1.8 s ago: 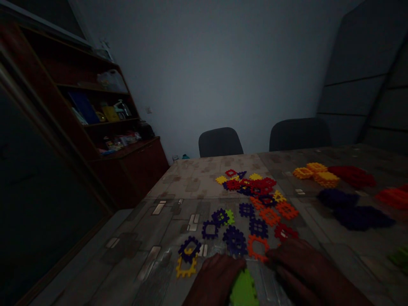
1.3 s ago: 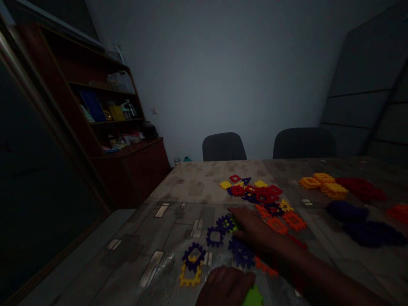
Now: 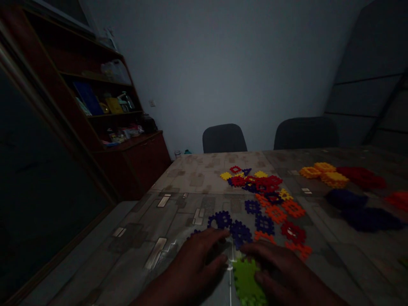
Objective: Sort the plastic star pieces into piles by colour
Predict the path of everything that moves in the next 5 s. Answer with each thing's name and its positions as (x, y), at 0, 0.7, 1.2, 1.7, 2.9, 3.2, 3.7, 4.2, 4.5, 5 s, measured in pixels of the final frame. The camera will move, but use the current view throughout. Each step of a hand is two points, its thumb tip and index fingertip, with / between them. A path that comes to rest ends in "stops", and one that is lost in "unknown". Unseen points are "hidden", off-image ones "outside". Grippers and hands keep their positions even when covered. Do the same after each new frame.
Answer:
stack of green star pieces: (251, 288) (250, 286) (249, 283) (249, 284) (274, 278) (341, 269) outside outside outside outside
green star piece: (245, 271) (231, 277) (246, 277) (249, 280) (273, 275) (338, 266) outside outside outside outside
left hand: (220, 260)/(226, 234) outside/(234, 249) outside/(249, 250) outside/(242, 250) (261, 283)/(267, 238) (318, 297)/(314, 226) outside outside outside outside
right hand: (260, 274)/(240, 251) (250, 296)/(242, 248) (261, 305)/(248, 240) (250, 296)/(246, 239) (281, 292)/(255, 234) (357, 302)/(317, 215) outside outside outside outside

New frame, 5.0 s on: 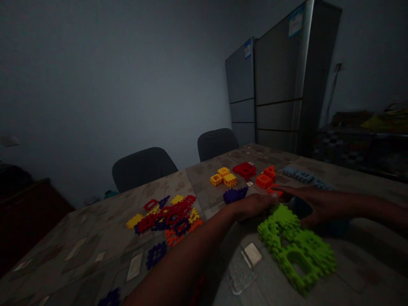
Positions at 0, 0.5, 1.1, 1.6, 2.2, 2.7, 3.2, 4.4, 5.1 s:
stack of green star pieces: (286, 219) (284, 217) (283, 222) (279, 225) (279, 225) (279, 225) (279, 225) (279, 225) hidden
left hand: (279, 194)/(279, 213) (278, 197)/(281, 213) (270, 204)/(271, 217) (260, 242)/(255, 214) (252, 261)/(248, 229) (240, 273)/(241, 239) (240, 289)/(249, 261) outside/(197, 285) unknown
right hand: (301, 223)/(270, 189) (285, 209)/(269, 204) (283, 211)/(270, 203) (294, 231)/(264, 202) (287, 233)/(262, 200) (285, 235)/(263, 203) unknown

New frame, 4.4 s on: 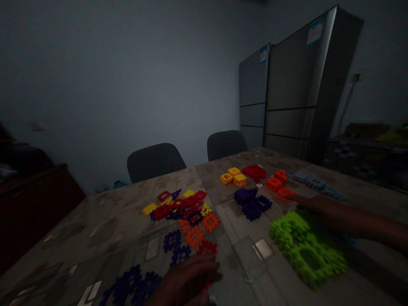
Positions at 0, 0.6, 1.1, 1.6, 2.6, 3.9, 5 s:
purple four-hole star piece: (149, 287) (149, 287) (149, 287) (149, 287) outside hidden outside
purple four-hole star piece: hidden (148, 289) (148, 289) (148, 289) outside outside outside

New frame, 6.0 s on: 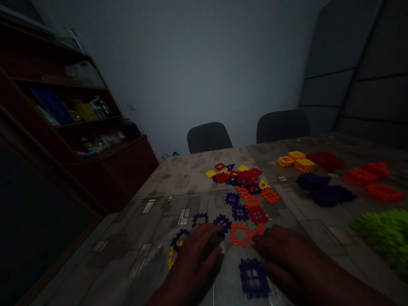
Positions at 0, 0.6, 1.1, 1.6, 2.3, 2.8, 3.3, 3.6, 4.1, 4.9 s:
purple four-hole star piece: (222, 224) (222, 224) (222, 224) (222, 224) (222, 224) (223, 225) (221, 227) (246, 257) (255, 271) (252, 269)
left hand: (217, 251)/(223, 233) (222, 261)/(232, 248) (220, 260)/(230, 249) (205, 237)/(210, 218) (205, 239)/(217, 211) (210, 234)/(225, 209) (216, 241)/(224, 208) (242, 289)/(249, 231) outside/(254, 245) (185, 215)/(186, 200)
right hand: (266, 260)/(253, 251) (265, 290)/(238, 253) (271, 305)/(248, 266) (264, 297)/(233, 248) (262, 276)/(239, 239) (263, 242)/(258, 244) (263, 237)/(262, 244) (267, 236)/(261, 239) (268, 238)/(264, 243) (258, 211)/(254, 216)

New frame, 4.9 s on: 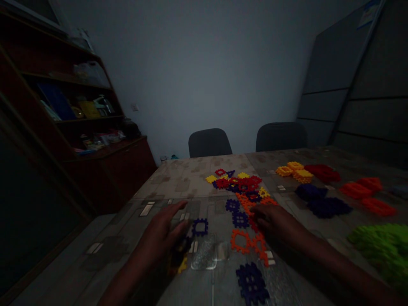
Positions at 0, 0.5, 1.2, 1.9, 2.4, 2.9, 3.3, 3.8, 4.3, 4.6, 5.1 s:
purple four-hole star piece: (240, 219) (238, 217) (249, 269) (251, 275) (250, 273) (252, 267) stops
left hand: (186, 219)/(187, 204) (185, 225)/(189, 211) (191, 231)/(196, 214) (186, 226)/(191, 213) (191, 229)/(196, 217) (177, 226)/(182, 213) (177, 266)/(188, 230) (184, 260)/(191, 229) (184, 256)/(192, 227) (184, 256)/(191, 227) (184, 253)/(194, 223)
right hand: (258, 219)/(254, 224) (243, 229)/(231, 207) (268, 293)/(235, 241) outside/(234, 248) (270, 300)/(235, 248) (266, 274)/(242, 236) (259, 280)/(247, 232) (259, 283)/(242, 234) (259, 278)/(245, 237) (260, 278)/(246, 238) (265, 282)/(243, 239)

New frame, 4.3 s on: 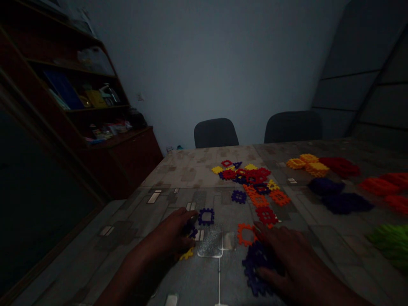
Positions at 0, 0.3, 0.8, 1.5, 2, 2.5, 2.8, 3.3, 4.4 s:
purple four-hole star piece: (258, 281) (258, 281) (258, 281) (258, 281) (258, 281) (258, 281) (258, 281) (258, 281) (254, 290)
purple four-hole star piece: (258, 256) (259, 256) (259, 256) (259, 255) (260, 255) (257, 252) (257, 250) (255, 249) hidden
purple round-hole star piece: (190, 230) (190, 231) (190, 229) (221, 240) (251, 250) (250, 248) (251, 246) (248, 239) (208, 249)
left hand: (191, 242)/(199, 216) (191, 243)/(197, 216) (191, 240)/(201, 212) (226, 274)/(244, 248) (258, 278)/(271, 243) (254, 271)/(269, 240) (258, 268)/(274, 242) (252, 264)/(260, 221) (245, 285)/(254, 264)
right hand: (266, 268)/(252, 228) (267, 269)/(253, 229) (272, 273)/(250, 230) (273, 251)/(263, 241) (281, 258)/(260, 224) (280, 251)/(263, 220) (285, 256)/(266, 221) (285, 259)/(266, 224) (275, 240)/(263, 229)

